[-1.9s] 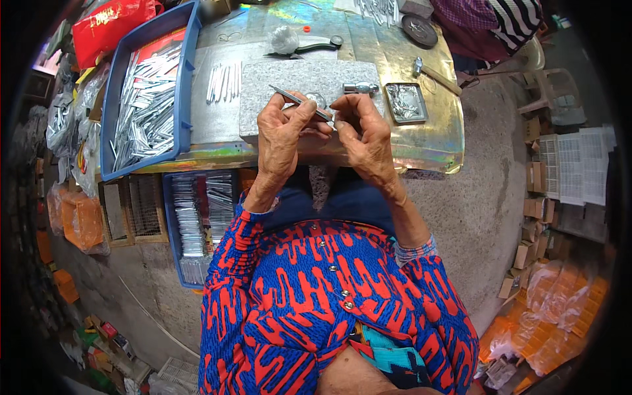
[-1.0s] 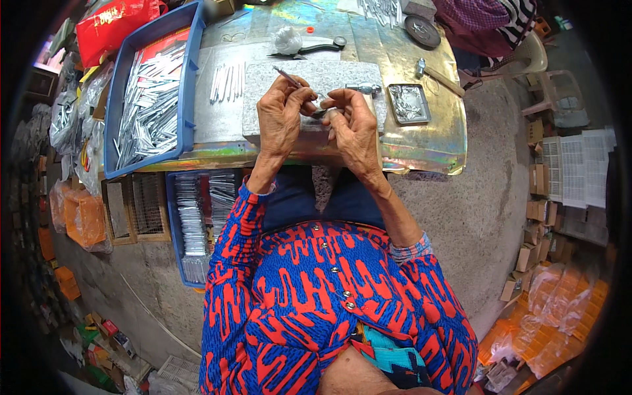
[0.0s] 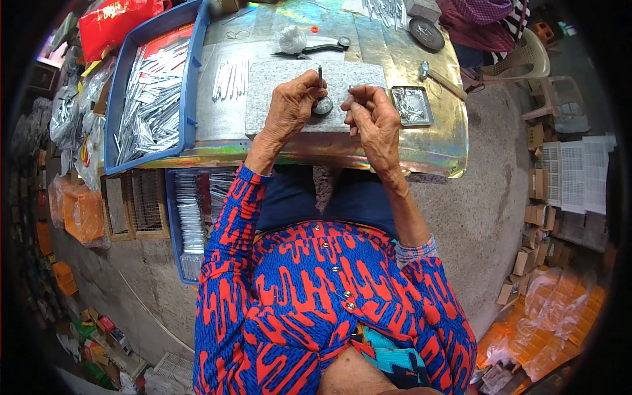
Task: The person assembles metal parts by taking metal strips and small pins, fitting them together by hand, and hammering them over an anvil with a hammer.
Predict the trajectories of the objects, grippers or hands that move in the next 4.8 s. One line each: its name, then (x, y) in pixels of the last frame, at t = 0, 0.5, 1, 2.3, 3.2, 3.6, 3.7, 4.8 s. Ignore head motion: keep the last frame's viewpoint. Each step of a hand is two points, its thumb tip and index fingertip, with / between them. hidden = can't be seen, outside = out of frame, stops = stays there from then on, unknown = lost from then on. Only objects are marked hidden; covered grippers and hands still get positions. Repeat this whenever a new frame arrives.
ball-peen hammer with wooden handle: (372, 98) (372, 98) (372, 98) (380, 101) (377, 123) (376, 129) stops
slim silver metal strip: (320, 83) (324, 88) (328, 101) (329, 101) (329, 101) (309, 79) (318, 76) (245, 67)
left hand: (321, 92)/(321, 91) (326, 93)/(322, 95) (324, 96)/(320, 95) (325, 92)/(325, 94) (325, 91)/(324, 91) (317, 85)/(319, 93) (316, 89)/(319, 97) (249, 81)/(249, 85)
right hand: (355, 104)/(352, 92) (331, 78)/(322, 86) (323, 124)/(332, 106) (388, 130)/(397, 123) (384, 137)/(378, 154) (379, 115)/(380, 112) (358, 102)/(354, 93) (372, 86)/(358, 85)

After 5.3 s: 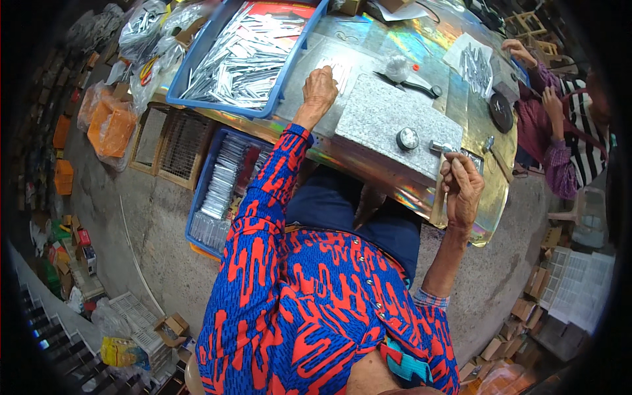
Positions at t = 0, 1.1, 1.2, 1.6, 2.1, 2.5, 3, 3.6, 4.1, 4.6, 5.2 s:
slim silver metal strip: hidden hidden hidden (276, 81) (343, 120) (375, 137) (401, 146) (411, 135) (409, 138) (402, 139) (397, 120)
left hand: (332, 80)/(327, 78) (231, 98)/(234, 95) (228, 93)/(230, 91) (276, 84)/(276, 83) (346, 124)/(345, 120) (378, 141)/(376, 135) (406, 152)/(403, 145) (414, 134)/(416, 135) (409, 136)/(412, 138) (410, 140)/(405, 136) (407, 123)/(404, 122)
right hand: (457, 162)/(450, 156) (475, 170)/(470, 165) (473, 171)/(470, 165) (470, 168)/(469, 165) (466, 164)/(468, 167) (472, 167)/(470, 170) (475, 168)/(474, 168) (455, 156)/(449, 155) (431, 156)/(430, 156) (428, 156)/(429, 159) (411, 156)/(408, 141)

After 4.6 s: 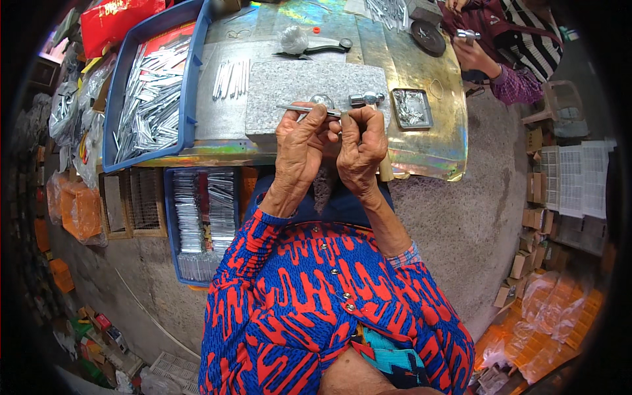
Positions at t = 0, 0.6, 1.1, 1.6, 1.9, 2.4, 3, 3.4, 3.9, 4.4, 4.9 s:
ball-peen hammer with wooden handle: (371, 102) (371, 102) (371, 102) (371, 102) (371, 102) (371, 102) (371, 102) (371, 102) (377, 128) (445, 87) (378, 116)
slim silver metal strip: (309, 111) (298, 94) (302, 79) (302, 77) (309, 75) (313, 77) (328, 90) (328, 100) stops
left hand: (318, 108)/(315, 105) (310, 92)/(307, 92) (314, 84)/(312, 87) (315, 82)/(313, 85) (320, 83)/(317, 84) (323, 87)/(319, 88) (327, 95)/(322, 94) stops
right hand: (344, 115)/(348, 119) (328, 123)/(323, 108) (369, 122)/(364, 110) (369, 122)/(366, 111) (369, 123)/(364, 112) (364, 118)/(360, 108) (331, 78)/(326, 84) (323, 123)/(320, 117) (383, 146)/(389, 146) (415, 122)/(419, 103) (384, 134)/(380, 146)

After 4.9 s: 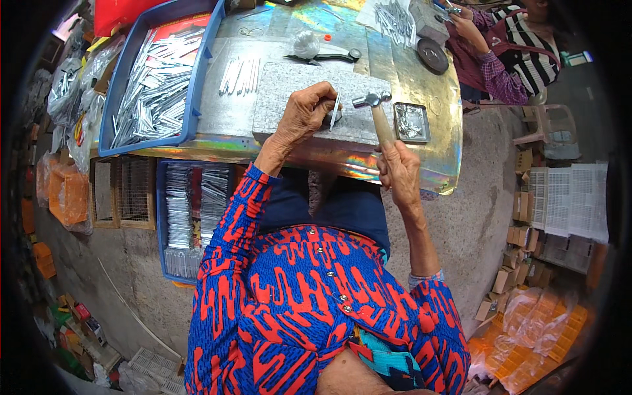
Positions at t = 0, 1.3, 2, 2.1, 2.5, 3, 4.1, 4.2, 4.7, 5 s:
ball-peen hammer with wooden handle: (382, 126) hidden (379, 143) stops
slim silver metal strip: (335, 110) (367, 116) hidden hidden hidden hidden hidden hidden hidden hidden
slim silver metal strip: hidden hidden hidden hidden hidden hidden hidden hidden (173, 79) (226, 81)
left hand: (337, 100)/(335, 102) (350, 134)/(344, 137) (239, 78)/(235, 79) (235, 79)/(234, 78) (202, 88)/(201, 88) (189, 95)/(187, 97) (186, 113)/(182, 115) (181, 108)/(178, 110) (169, 71)/(171, 73) (211, 74)/(218, 71)
right hand: (386, 144)/(381, 155) (377, 107)/(359, 112) (385, 120)/(374, 119) (387, 122)/(375, 122) (394, 125)/(384, 123) (386, 125)/(378, 124) (425, 138)/(420, 136) stops

